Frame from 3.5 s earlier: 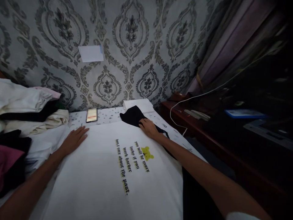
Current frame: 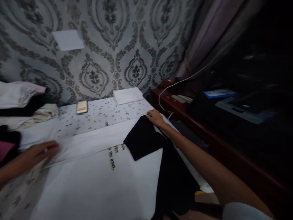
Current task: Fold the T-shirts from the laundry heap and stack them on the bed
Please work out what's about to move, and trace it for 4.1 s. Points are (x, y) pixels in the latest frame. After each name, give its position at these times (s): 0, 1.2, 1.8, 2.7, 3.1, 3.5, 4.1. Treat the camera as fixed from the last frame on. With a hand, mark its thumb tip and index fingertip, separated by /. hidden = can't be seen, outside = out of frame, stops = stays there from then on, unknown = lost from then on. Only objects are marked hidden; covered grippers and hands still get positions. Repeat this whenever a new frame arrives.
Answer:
white T-shirt with black sleeves: (114, 166) (116, 147) (114, 148) (114, 148) (121, 145) (123, 142) (119, 148)
right hand: (148, 115)/(147, 114) (146, 105)/(145, 105) (135, 113)/(136, 108) (141, 136)/(138, 135) (151, 122)/(152, 122) (152, 127)/(152, 123) (137, 131)/(135, 123)

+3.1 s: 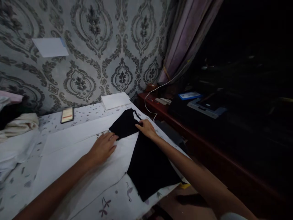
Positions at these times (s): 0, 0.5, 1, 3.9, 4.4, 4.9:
white T-shirt with black sleeves: (110, 150) (111, 146) (107, 153) (95, 136) (95, 134) (98, 132)
left hand: (113, 144)/(117, 139) (111, 135)/(116, 135) (116, 140)/(113, 130) unknown
right hand: (137, 125)/(138, 124) (138, 128)/(138, 125) (125, 134)/(123, 127) (147, 125)/(145, 123) (148, 126)/(146, 124) (153, 121)/(149, 122)

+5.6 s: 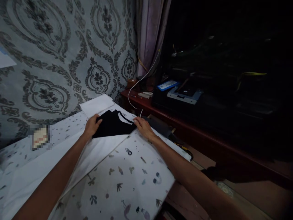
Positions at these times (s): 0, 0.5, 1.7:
white T-shirt with black sleeves: (82, 149) (83, 149) (93, 146)
left hand: (101, 121)/(101, 120) (102, 122)/(99, 123) (42, 184)/(41, 184)
right hand: (135, 120)/(132, 121) (136, 127)/(132, 124) (104, 128)/(103, 123)

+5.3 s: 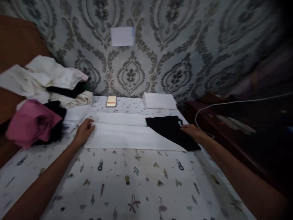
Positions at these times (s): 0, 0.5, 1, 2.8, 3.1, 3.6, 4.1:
left hand: (94, 126)/(93, 122) (91, 128)/(91, 122) (89, 128)/(90, 122) (98, 112)/(98, 111) (97, 113)/(98, 111) (93, 126)/(92, 125) (91, 122)/(91, 120)

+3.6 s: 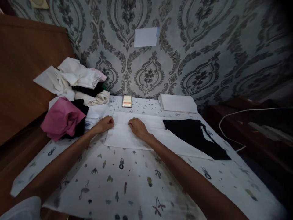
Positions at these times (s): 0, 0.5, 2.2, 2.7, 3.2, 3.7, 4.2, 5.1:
left hand: (113, 125)/(112, 124) (113, 122)/(112, 119) (116, 124)/(113, 120) (114, 125)/(111, 120) (114, 129)/(111, 124) (114, 131)/(115, 123) (127, 123)/(121, 115) (116, 145)/(122, 144)
right hand: (132, 124)/(129, 126) (136, 121)/(134, 123) (205, 138)/(206, 142) (205, 138)/(210, 139) (209, 132)/(206, 132) (163, 131)/(160, 127) (145, 116)/(144, 113) (155, 122)/(153, 121)

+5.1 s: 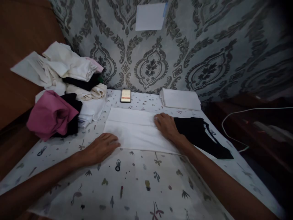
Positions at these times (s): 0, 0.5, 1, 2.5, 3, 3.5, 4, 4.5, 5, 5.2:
white T-shirt with black sleeves: (158, 133) (158, 133) (157, 131) (173, 133) (179, 135) (179, 135) (179, 135) (172, 133) stops
left hand: (112, 146)/(119, 145) (108, 118)/(111, 115) (114, 108)/(113, 106) (160, 112)/(158, 111) (154, 134)/(151, 123) (153, 134)/(150, 123) (155, 165)/(159, 151) (142, 111)/(141, 110) (142, 110)/(141, 110) (137, 109)/(137, 109)
right hand: (155, 120)/(153, 119) (109, 153)/(110, 145) (107, 144)/(105, 139) (166, 144)/(161, 139) (170, 145)/(166, 137) (153, 122)/(152, 116) (153, 120)/(152, 114) (149, 120)/(151, 114) stops

